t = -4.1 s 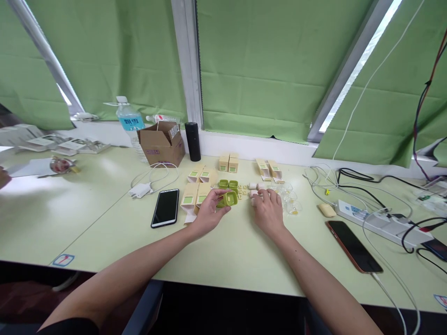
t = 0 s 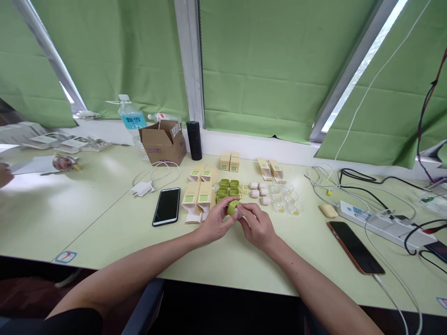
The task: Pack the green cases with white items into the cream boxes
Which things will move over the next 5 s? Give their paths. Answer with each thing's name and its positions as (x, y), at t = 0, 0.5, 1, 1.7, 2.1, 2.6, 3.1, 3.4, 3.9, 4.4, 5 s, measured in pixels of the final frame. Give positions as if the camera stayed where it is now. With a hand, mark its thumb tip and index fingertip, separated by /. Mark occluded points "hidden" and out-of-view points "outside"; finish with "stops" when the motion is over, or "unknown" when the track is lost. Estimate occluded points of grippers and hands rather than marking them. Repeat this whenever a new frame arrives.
green plastic case: (233, 207) (233, 207) (236, 204) (236, 205) (237, 204) (239, 204) (239, 205) (240, 204) (239, 201) (232, 197) (231, 190)
small white rounded item: (237, 214) (237, 212) (240, 209) (241, 210) (241, 209) (240, 208) (241, 207) (241, 206) (239, 203) (235, 198) (235, 195)
clear plastic cover: (278, 207) (278, 207) (278, 207) (278, 207) (278, 207) (278, 207) (278, 207) (278, 207) (278, 207) (279, 207) (240, 213)
left hand: (240, 213)/(240, 199) (238, 213)/(240, 198) (244, 207)/(244, 196) (244, 209)/(244, 197) (244, 208)/(245, 197) (246, 210)/(247, 199) (244, 209)/(248, 203) (244, 210)/(247, 203) (235, 199)/(241, 196) (231, 197)/(234, 190) (233, 197)/(230, 183)
right hand: (242, 216)/(235, 206) (238, 217)/(236, 206) (243, 213)/(240, 203) (244, 213)/(239, 203) (244, 213)/(240, 202) (243, 212)/(241, 196) (243, 212)/(241, 199) (243, 211)/(241, 199) (243, 209)/(244, 195) (289, 209)/(283, 208) (248, 220)/(241, 209)

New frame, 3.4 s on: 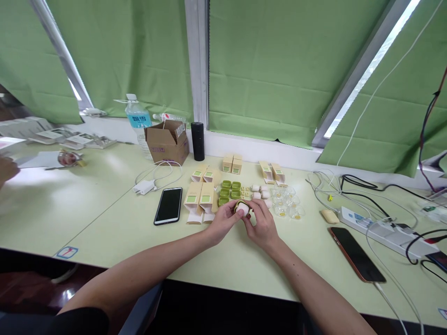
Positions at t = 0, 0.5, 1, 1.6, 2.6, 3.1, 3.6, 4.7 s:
green plastic case: (242, 206) (243, 203) (235, 198) (234, 192) (243, 211) (243, 212) (243, 214) (242, 208)
small white rounded item: (243, 208) (241, 205) (237, 200) (237, 197) hidden hidden hidden hidden
clear plastic cover: (281, 210) (281, 210) (280, 211) (241, 215) (242, 219) (241, 220) (241, 221) (242, 216)
left hand: (246, 212)/(249, 206) (237, 201)/(243, 198) (233, 198)/(236, 192) (235, 199)/(232, 184) (240, 216)/(249, 205) (240, 217)/(251, 206) (239, 218)/(252, 210) (237, 212)/(241, 198)
right hand: (245, 214)/(243, 201) (245, 211)/(246, 197) (290, 213)/(284, 212) (248, 222)/(242, 211) (246, 222)/(242, 200) (245, 223)/(242, 199) (244, 224)/(241, 200) (242, 217)/(244, 200)

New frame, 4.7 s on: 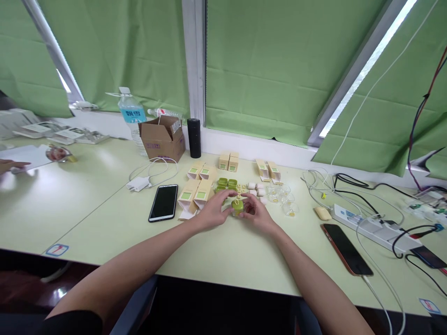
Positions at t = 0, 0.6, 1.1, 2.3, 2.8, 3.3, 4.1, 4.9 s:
cream box with green label: (202, 194) (202, 194) (202, 194) (206, 202) (204, 202) (237, 197) (252, 187) (245, 194)
left hand: (233, 209)/(237, 195) (238, 206)/(237, 197) (238, 205)/(237, 198) (213, 187)/(206, 175) (212, 182)/(209, 173) (241, 175)/(237, 164) (238, 189)/(237, 178) (237, 203)/(234, 193)
right hand: (238, 214)/(240, 197) (241, 207)/(244, 195) (242, 206)/(244, 199) (242, 220)/(240, 202) (251, 218)/(246, 193) (240, 213)/(242, 193) (254, 200)/(252, 189) (250, 209)/(244, 200)

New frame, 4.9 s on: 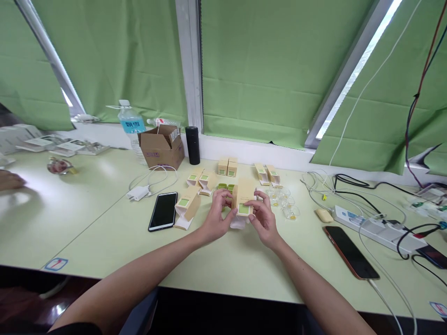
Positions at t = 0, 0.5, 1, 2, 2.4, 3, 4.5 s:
left hand: (237, 208)/(233, 198) (237, 213)/(239, 197) (238, 210)/(236, 195) (242, 231)/(237, 189) (241, 220)/(237, 190) (237, 212)/(235, 192) (240, 213)/(235, 198)
right hand: (250, 215)/(244, 205) (251, 213)/(245, 198) (247, 213)/(245, 198) (249, 209)/(249, 196) (248, 211)/(247, 197) (248, 215)/(245, 200) (244, 214)/(243, 204)

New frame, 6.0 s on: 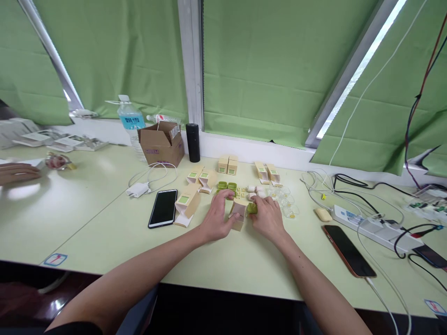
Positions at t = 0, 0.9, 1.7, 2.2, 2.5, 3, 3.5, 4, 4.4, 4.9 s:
green plastic case: (251, 207) (245, 210) (244, 211) (239, 215) (239, 217) (240, 217) (240, 217) hidden hidden hidden
left hand: (236, 214)/(235, 197) (233, 212)/(243, 200) (227, 212)/(241, 196) (228, 212)/(241, 196) (229, 212)/(241, 195) (230, 209)/(241, 196) (236, 208)/(237, 199) (237, 211)/(239, 206) (236, 212)/(238, 212) (237, 216)/(238, 215)
right hand: (254, 215)/(251, 201) (243, 219)/(252, 204) (244, 219)/(244, 210) (245, 217)/(244, 217) (246, 214)/(244, 217) (253, 204)/(253, 202) (247, 208)/(250, 203) (244, 211)/(246, 204) (248, 214)/(247, 212) (244, 216)/(246, 216)

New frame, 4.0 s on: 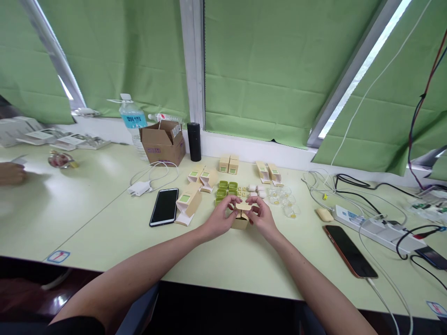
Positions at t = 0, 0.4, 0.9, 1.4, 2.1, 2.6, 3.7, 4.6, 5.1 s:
cream box with green label: (241, 218) (240, 219) (240, 219) (240, 220) (240, 218) (240, 218) (245, 215) (247, 192) (245, 166)
left hand: (238, 210)/(240, 205) (237, 211)/(238, 211) (237, 216)/(239, 214) (236, 217)/(237, 218) (231, 212)/(237, 221) (227, 209)/(236, 206) (234, 213)/(239, 202) (245, 194)/(251, 181) (245, 167)/(251, 161)
right hand: (245, 211)/(247, 204) (248, 214)/(247, 212) (245, 215)/(247, 215) (245, 217)/(246, 219) (251, 212)/(249, 225) (248, 223)/(258, 235) (245, 230)/(244, 204) (241, 233)/(249, 224) (241, 234)/(247, 224)

